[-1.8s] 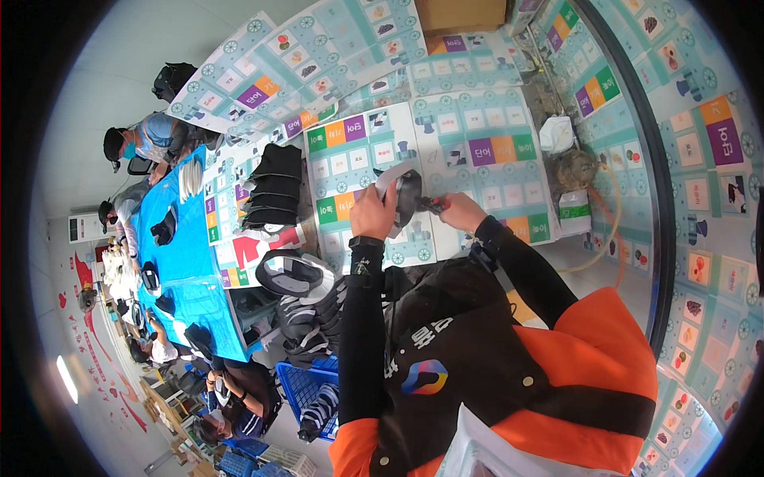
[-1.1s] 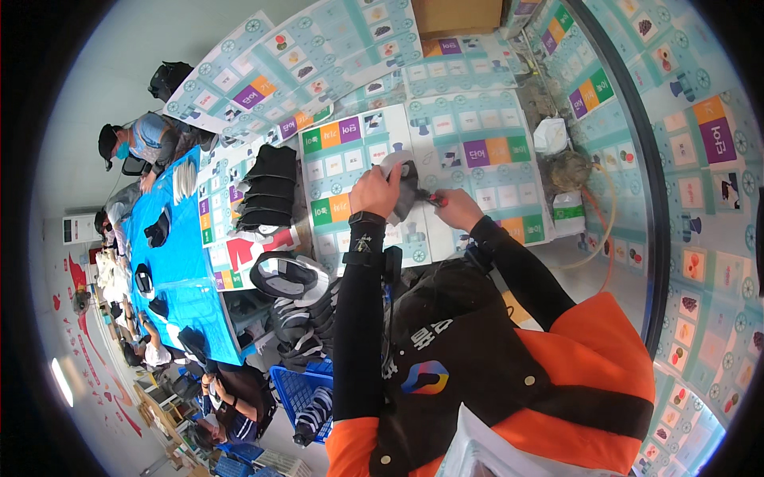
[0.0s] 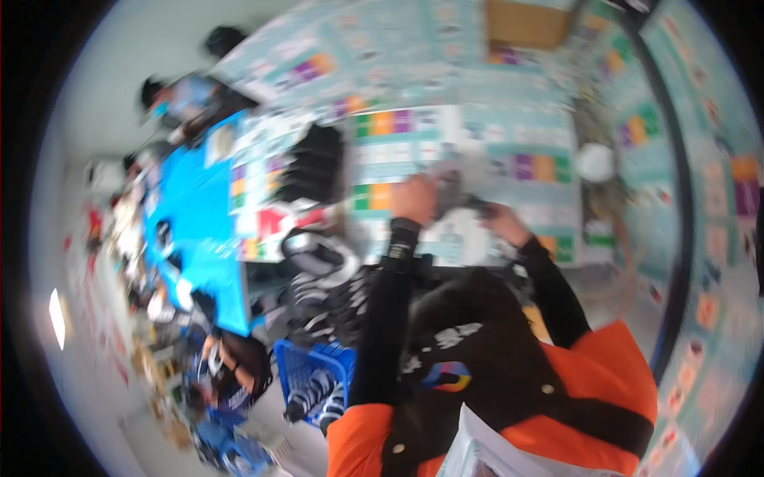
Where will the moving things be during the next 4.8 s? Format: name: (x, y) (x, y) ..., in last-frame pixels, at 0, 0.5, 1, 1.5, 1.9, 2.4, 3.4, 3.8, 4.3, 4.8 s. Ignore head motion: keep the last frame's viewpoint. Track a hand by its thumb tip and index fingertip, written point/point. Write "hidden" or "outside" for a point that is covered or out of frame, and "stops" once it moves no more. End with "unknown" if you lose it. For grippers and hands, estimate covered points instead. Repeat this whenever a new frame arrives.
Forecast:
black and grey shoe upper: (445, 187) (186, 223) (179, 229) stops
handheld gas torch with hose: (480, 206) (525, 197) (520, 201) (520, 201) (520, 201) (520, 201) (525, 197) (536, 185) (488, 216) (488, 216)
black and grey shoe upper: (319, 255) (319, 255) (340, 239) (364, 253) (382, 257) (401, 258) (421, 216) (439, 200) (455, 209) (456, 210)
left hand: (434, 182)/(418, 191) (242, 250)/(231, 254) (318, 246)/(311, 237) (352, 260)/(341, 244) (363, 249)/(366, 248) (365, 243)/(378, 239) (389, 207)/(377, 199) (415, 185)/(407, 174) (443, 197)/(434, 195) (444, 200)/(436, 197)
right hand: (483, 221)/(480, 210) (533, 205)/(536, 188) (452, 227)/(447, 212) (384, 233)/(380, 219) (390, 245)/(393, 233) (403, 234)/(402, 224) (524, 211)/(534, 196) (529, 199)/(535, 185) (493, 228)/(492, 224) (496, 227)/(495, 226)

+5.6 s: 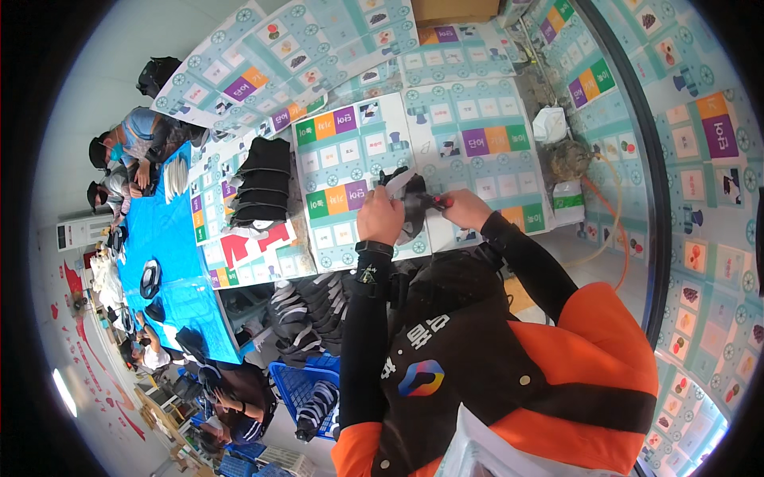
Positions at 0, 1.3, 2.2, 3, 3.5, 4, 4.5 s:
handheld gas torch with hose: (436, 202) (444, 200) (486, 174) stops
black and grey shoe upper: (408, 203) (408, 202) (396, 209) (132, 230) stops
stack of black shoe uppers: (261, 194) (261, 194) (261, 194) (264, 191) (283, 247) (311, 249) (275, 210)
black and grey shoe upper: hidden hidden hidden hidden hidden (316, 285) (310, 318)
left hand: (393, 199)/(384, 197) (396, 196)/(386, 195) (348, 239)/(337, 234) (255, 224)/(243, 213) (250, 244)/(247, 239) (280, 289)/(279, 284) (286, 335)/(273, 327)
right hand: (445, 210)/(448, 210) (453, 207)/(452, 204) (484, 186)/(482, 178) (502, 219)/(502, 211) (417, 234)/(417, 227) (315, 238)/(315, 210) (292, 220)/(290, 200)

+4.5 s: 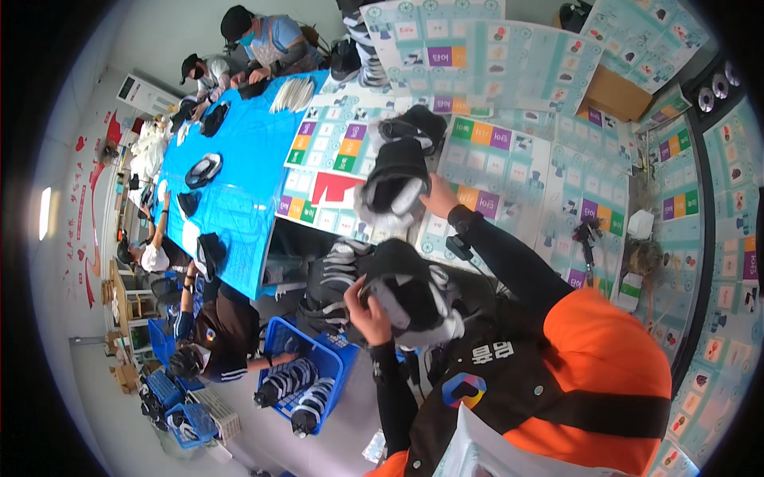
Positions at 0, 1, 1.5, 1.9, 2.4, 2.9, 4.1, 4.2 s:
handheld gas torch with hose: (586, 237) (586, 237) (586, 237) (586, 237) (584, 229) (552, 229) (545, 230) (545, 230)
black and grey shoe upper: (406, 292) (470, 268) (480, 233) (506, 221) (526, 209) stops
left hand: (368, 299)/(360, 285) (440, 246)/(445, 246) (431, 239)/(416, 209) (489, 210)/(475, 197) (518, 204)/(513, 198) (521, 199)/(515, 193) (523, 196)/(506, 197) (522, 196)/(506, 197)
right hand: (417, 197)/(423, 180) (474, 233)/(475, 238) (521, 211)/(519, 195) (535, 231)/(537, 215) (578, 243)/(586, 229) (542, 242)/(539, 239) stops

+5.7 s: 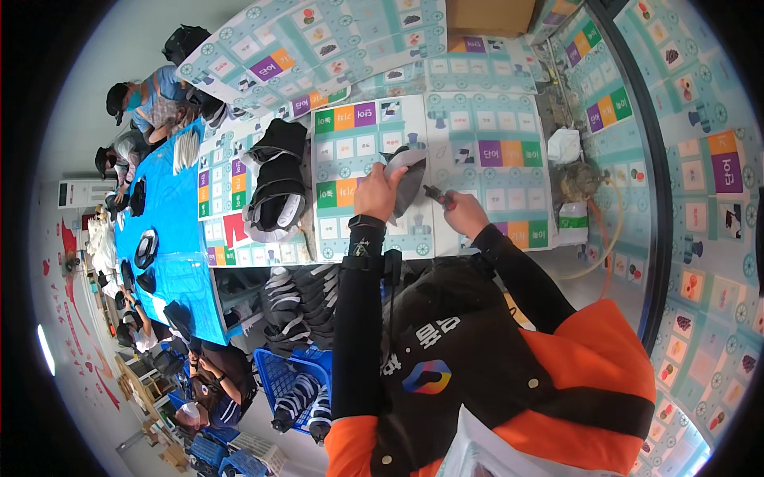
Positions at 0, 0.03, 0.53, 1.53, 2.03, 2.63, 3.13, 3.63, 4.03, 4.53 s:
handheld gas torch with hose: (439, 197) (439, 198) (508, 174) hidden hidden hidden hidden hidden hidden hidden
black and grey shoe upper: (405, 179) (406, 178) (243, 313) (143, 417) stops
left hand: (404, 169)/(383, 174) (404, 170)/(383, 174) (310, 241)/(304, 238) (232, 325)/(222, 317) (263, 369)/(257, 363) (306, 434)/(289, 459) (331, 471)/(295, 459) (321, 457)/(298, 442) (321, 451)/(301, 437) (320, 446)/(302, 431)
right hand: (449, 206)/(447, 202) (447, 207)/(446, 203) (490, 188)/(501, 176) (436, 183)/(433, 175) (411, 175)/(405, 173) (410, 199)/(402, 200) (403, 212)/(397, 212) (389, 231)/(384, 231) (388, 234)/(384, 235) (391, 235)/(387, 236)

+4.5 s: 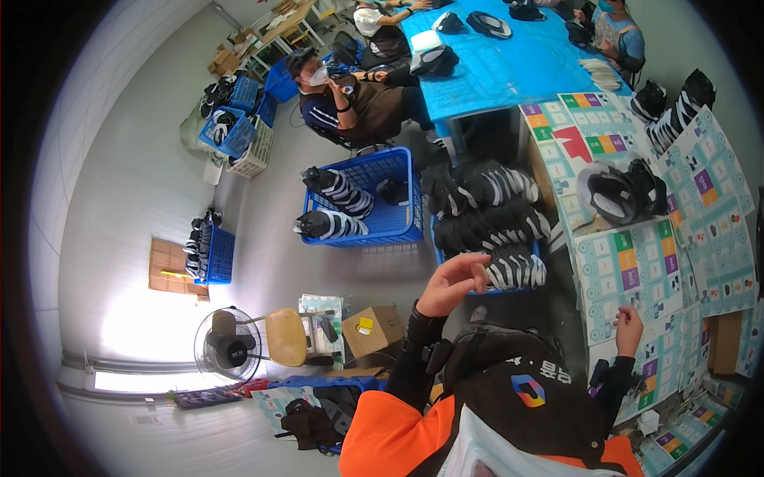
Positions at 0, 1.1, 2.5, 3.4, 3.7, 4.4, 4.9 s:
left hand: (473, 284)/(487, 257) (472, 280)/(477, 238) (428, 275)/(463, 242) (479, 278)/(473, 248) (482, 278)/(479, 250) (463, 263)/(452, 231) (443, 232)/(437, 233)
right hand: (624, 314)/(621, 310) (620, 315)/(617, 311) (616, 311)/(613, 308) (615, 314)/(612, 309) (616, 314)/(614, 307) (617, 301)/(623, 285) (608, 310)/(611, 302)

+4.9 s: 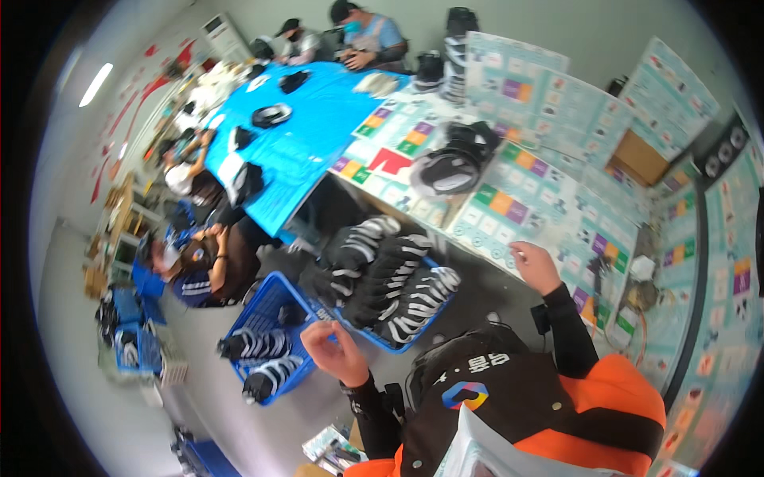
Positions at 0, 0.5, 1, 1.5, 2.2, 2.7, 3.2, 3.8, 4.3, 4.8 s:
black and grey shoe upper: hidden hidden hidden (449, 169) (449, 169) (462, 144) (443, 224) (471, 288) (503, 270) (507, 270)
left hand: (334, 323)/(330, 327) (408, 329)/(398, 313) (343, 252)/(363, 247) (391, 281)/(379, 285) (415, 293)/(407, 299) (399, 228)/(393, 193) (440, 276)/(430, 259) (452, 270)/(449, 252) (496, 257)/(495, 237) (496, 263)/(499, 248)
right hand: (519, 254)/(516, 246) (496, 235)/(494, 226) (379, 189)/(378, 197) (427, 209)/(432, 211) (490, 173)/(494, 167) (493, 152)/(496, 142) (487, 208)/(480, 191) (479, 266)/(478, 260) (522, 240)/(523, 241) (524, 242)/(524, 243)

